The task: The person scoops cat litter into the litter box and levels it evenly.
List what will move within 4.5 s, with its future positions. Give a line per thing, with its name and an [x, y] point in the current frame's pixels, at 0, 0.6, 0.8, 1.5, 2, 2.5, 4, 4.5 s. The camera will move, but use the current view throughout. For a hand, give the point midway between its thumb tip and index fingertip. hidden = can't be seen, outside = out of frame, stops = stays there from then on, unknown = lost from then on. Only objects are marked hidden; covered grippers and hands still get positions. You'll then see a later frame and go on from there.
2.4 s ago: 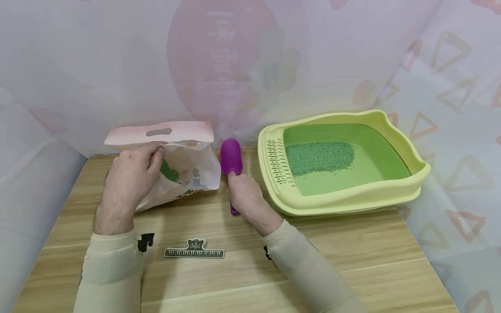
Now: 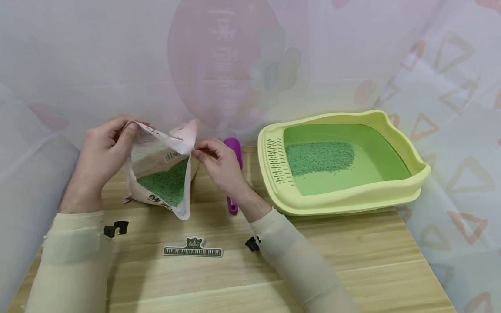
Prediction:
pink cat litter bag: [160, 170] [161, 159] [165, 156] [163, 157] [163, 154] [164, 154] [165, 161] [167, 158]
left hand: [136, 125] [115, 135] [106, 144] [90, 151] [82, 145] [96, 143] [131, 157] [125, 144]
right hand: [187, 152] [192, 128] [196, 123] [210, 119] [213, 124] [210, 125] [203, 147] [206, 147]

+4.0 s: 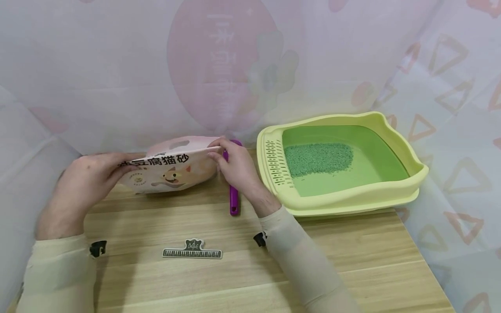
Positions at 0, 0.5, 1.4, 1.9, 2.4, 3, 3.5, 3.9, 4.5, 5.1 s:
piano-key bag clip: [193, 251] [193, 251] [193, 251] [193, 251] [193, 251] [193, 251] [196, 236] [196, 224] [182, 186] [153, 154]
left hand: [131, 163] [126, 150] [165, 158] [195, 193] [200, 227] [195, 244] [196, 235] [196, 223] [176, 187] [143, 157]

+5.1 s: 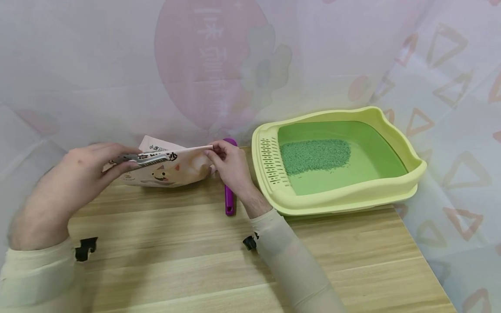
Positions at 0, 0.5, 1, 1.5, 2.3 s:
piano-key bag clip: [142, 159] [134, 149] [137, 159] [144, 162] hidden
left hand: [132, 161] [115, 143] [127, 149] [138, 153] unknown

